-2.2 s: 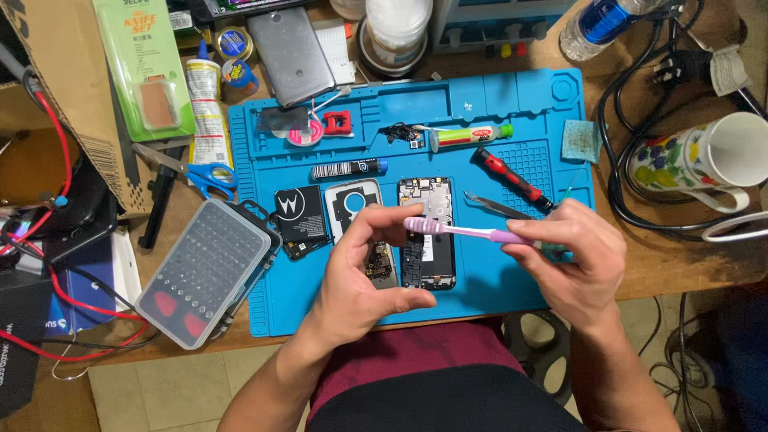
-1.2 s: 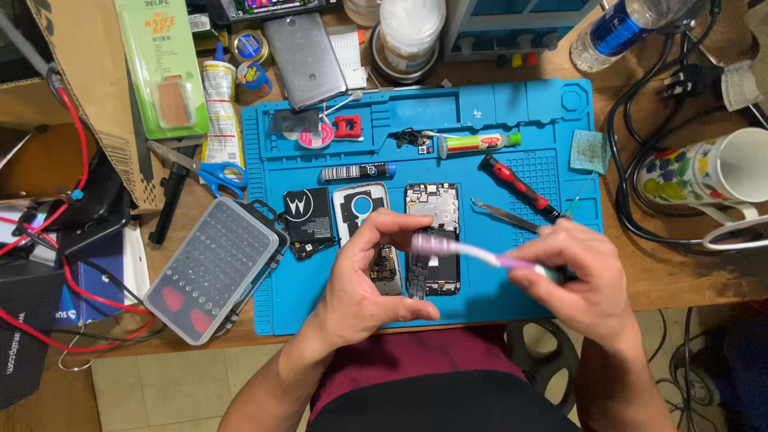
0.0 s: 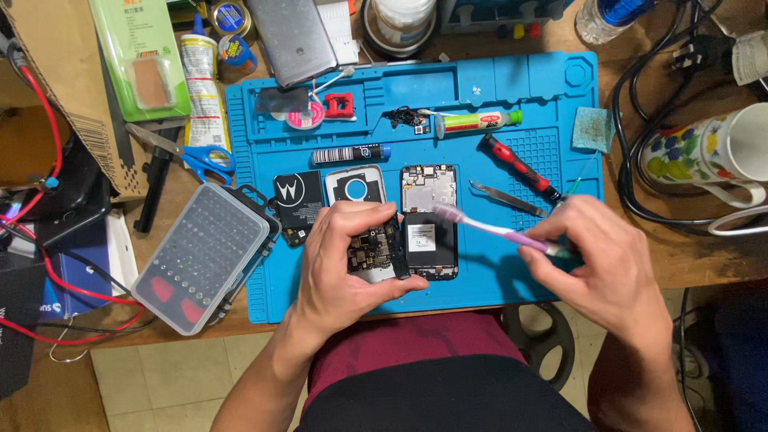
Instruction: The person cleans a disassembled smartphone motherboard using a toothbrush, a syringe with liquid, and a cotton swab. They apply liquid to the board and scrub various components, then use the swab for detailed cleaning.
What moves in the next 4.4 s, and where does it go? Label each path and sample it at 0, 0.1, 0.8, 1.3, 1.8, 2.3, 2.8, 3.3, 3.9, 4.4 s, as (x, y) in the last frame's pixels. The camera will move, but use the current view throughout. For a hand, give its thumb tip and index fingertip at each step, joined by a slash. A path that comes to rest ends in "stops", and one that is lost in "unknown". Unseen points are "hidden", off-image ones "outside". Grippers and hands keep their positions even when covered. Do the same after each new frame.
pink and white toothbrush: (509, 235) (522, 220) (509, 254) (469, 219) stops
narrow black plastic phone part: (396, 246) (397, 246) (382, 228) (398, 247) (400, 248) (431, 107) (432, 104) stops
smartphone motherboard: (367, 251) (367, 251) (367, 251) (367, 251) (367, 251) (367, 251) (367, 251) (367, 251) (364, 228) (363, 219)
left hand: (424, 288)/(386, 212) (426, 288)/(386, 211) (405, 267)/(362, 188) (420, 292)/(394, 205) (416, 293)/(406, 211) (400, 263)/(389, 205) (415, 268)/(417, 237) (347, 267)/(336, 281) (378, 266)/(370, 206) (396, 253)/(364, 200)
right hand: (524, 248)/(535, 244) (539, 238)/(559, 240) (526, 269)/(539, 257) (456, 252)/(458, 240) (411, 217)/(412, 213) (450, 103)/(462, 99) (450, 103)/(472, 100) (479, 199)/(502, 191) (492, 238)/(504, 234) (464, 256)/(469, 251)

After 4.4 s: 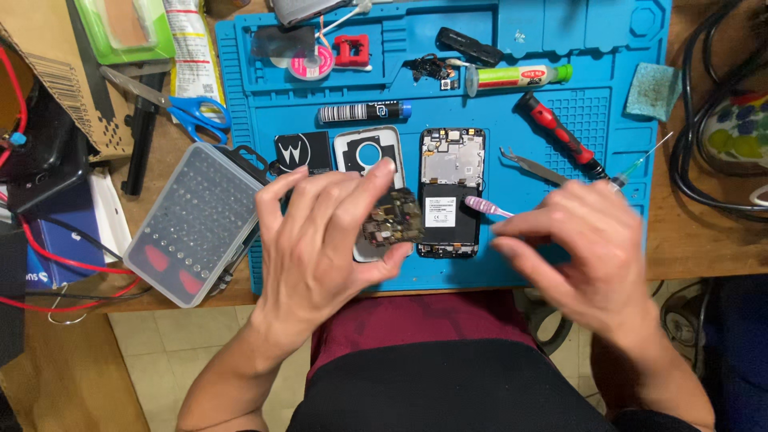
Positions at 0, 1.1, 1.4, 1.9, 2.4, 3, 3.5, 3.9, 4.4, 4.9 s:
smartphone motherboard: (391, 217) (473, 242) (456, 201) (447, 188) (441, 199) (444, 209) (450, 209) (460, 207) (451, 206) (457, 201)
syringe with green needle hub: (617, 181) (617, 181) (617, 181) (617, 181) (597, 172) (615, 164) (638, 213) (646, 232) (621, 230) (603, 218)
left hand: (414, 232)/(381, 171) (465, 275)/(461, 207) (449, 225)/(431, 172) (449, 220)/(426, 159) (439, 237)/(412, 173) (443, 243)/(417, 178) (441, 241)/(426, 172) (445, 241)/(446, 165) (444, 234)/(433, 168) (454, 233)/(442, 171)
right hand: (493, 239)/(499, 233) (508, 214)/(506, 226) (600, 207)/(595, 199) (580, 230)/(564, 209) (559, 231)/(602, 212) (592, 193)/(629, 149) (609, 210)/(625, 202) (661, 242)/(678, 223) (649, 230)/(676, 215) (614, 219)/(643, 206)

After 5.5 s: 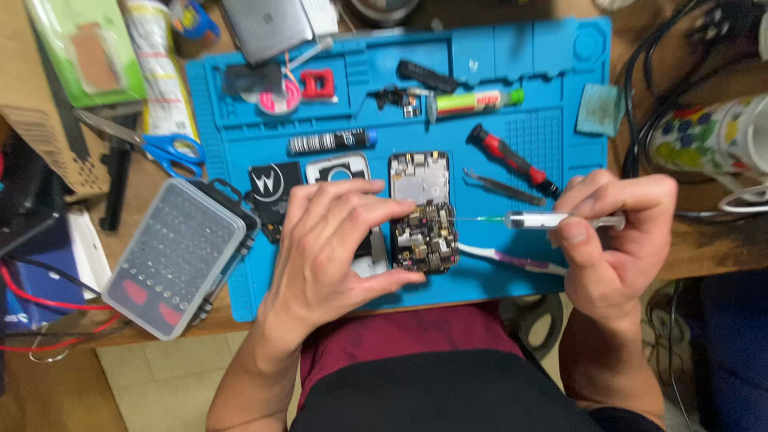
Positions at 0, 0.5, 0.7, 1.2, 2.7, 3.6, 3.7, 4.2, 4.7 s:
smartphone motherboard: (425, 238) (423, 251) (422, 252) (418, 253) (425, 262) (426, 261) (426, 259) stops
syringe with green needle hub: (554, 221) (558, 234) (547, 231) (528, 241) (525, 246) (559, 247) (568, 247) (524, 245) (558, 250)
left hand: (428, 284)/(405, 208) (424, 297)/(402, 216) (425, 302)/(398, 219) (424, 298)/(397, 220) (423, 316)/(411, 227) (422, 314)/(409, 226) (423, 311)/(410, 225) (424, 304)/(413, 222) (425, 303)/(413, 219)
right hand: (569, 220)/(597, 213) (576, 236)/(600, 223) (567, 234)/(592, 221) (543, 241)/(573, 229) (544, 245)/(571, 232) (585, 248)/(615, 236) (597, 250)/(629, 238) (543, 250)/(556, 249) (578, 254)/(587, 272)

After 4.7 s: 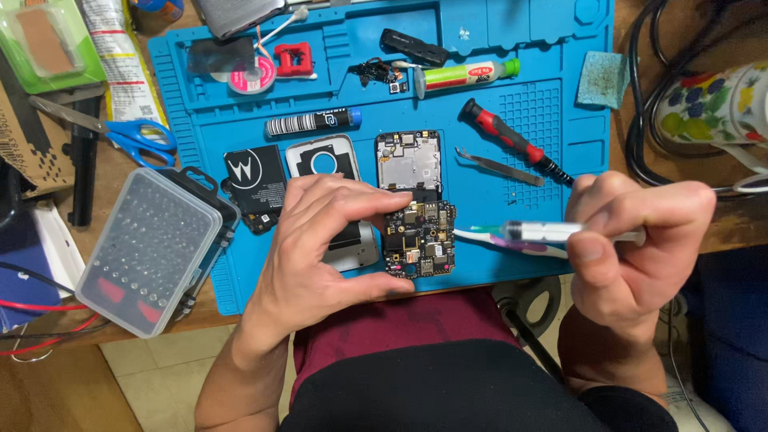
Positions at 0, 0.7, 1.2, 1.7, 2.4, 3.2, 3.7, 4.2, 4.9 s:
pink and white toothbrush: (511, 244) (511, 244) (511, 244) (511, 244) (511, 244) (514, 240) (513, 232) (498, 228) (491, 246)
syringe with green needle hub: (559, 232) (512, 265) (542, 269) (567, 262) (561, 235) (514, 214) stops
left hand: (415, 292)/(401, 201) (413, 292)/(398, 200) (410, 293)/(393, 200) (410, 296)/(395, 199) (413, 294)/(398, 201) (411, 279)/(389, 188) (406, 291)/(390, 196) (414, 294)/(403, 203) (406, 287)/(389, 193)
right hand: (581, 236)/(590, 254) (530, 270)/(538, 286) (563, 273)/(570, 288) (585, 260)/(597, 283) (580, 240)/(582, 260) (505, 248)/(529, 233) (525, 242)/(513, 228) (512, 236)/(499, 226) (502, 252)/(490, 244)

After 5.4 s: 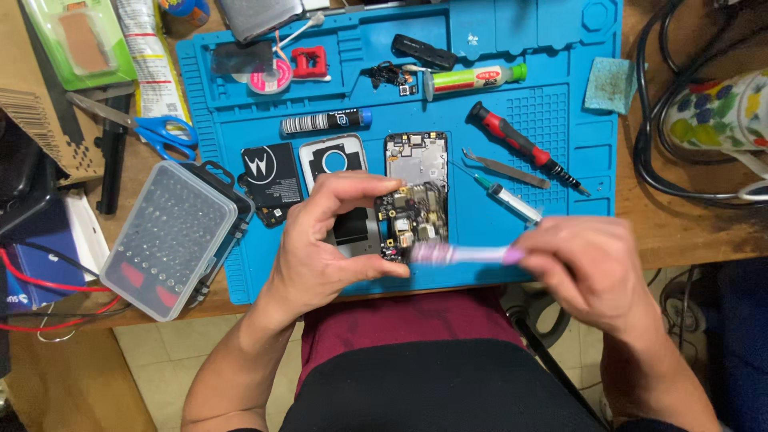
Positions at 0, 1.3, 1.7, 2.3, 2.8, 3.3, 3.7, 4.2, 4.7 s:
pink and white toothbrush: (511, 256) (518, 200) (487, 211) (485, 239) (500, 216) (487, 239) (506, 230) (506, 262) (493, 231)
smartphone motherboard: (413, 222) (411, 216) (435, 242) (419, 241) (419, 244) (417, 240) (411, 237) (407, 234) (422, 239)
left hand: (402, 277)/(386, 187) (425, 271)/(376, 198) (437, 297)/(390, 189) (421, 294)/(400, 201) (415, 293)/(396, 201) (418, 290)/(397, 202) (411, 290)/(388, 201) (409, 286)/(381, 197) (433, 293)/(396, 205)
right hand: (523, 261)/(509, 255) (528, 240)/(509, 208) (473, 231)/(495, 248) (491, 251)/(494, 242) (507, 225)/(516, 220) (493, 248)/(495, 245) (512, 237)/(513, 234) (511, 269)/(512, 263) (500, 238)/(500, 233)

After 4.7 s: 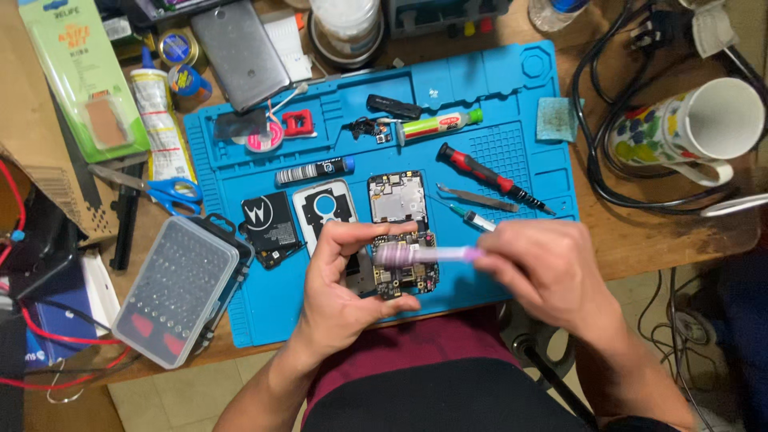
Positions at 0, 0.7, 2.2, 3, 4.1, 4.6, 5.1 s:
smartphone motherboard: (404, 264) (403, 264) (402, 266) (408, 270) (403, 257) (421, 266) (417, 268)
syringe with green needle hub: (482, 223) (482, 223) (482, 223) (482, 223) (507, 232) (524, 244) (508, 239)
left hand: (418, 311)/(380, 236) (414, 312)/(374, 235) (412, 312)/(378, 236) (419, 319)/(384, 240) (413, 298)/(384, 228) (428, 307)/(404, 237) (426, 314)/(399, 241)
right hand: (475, 260)/(476, 256) (490, 259)/(483, 258) (472, 267)/(481, 262) (489, 259)/(488, 255) (499, 235)/(517, 224) (542, 254)/(564, 235) (526, 248)/(546, 230)

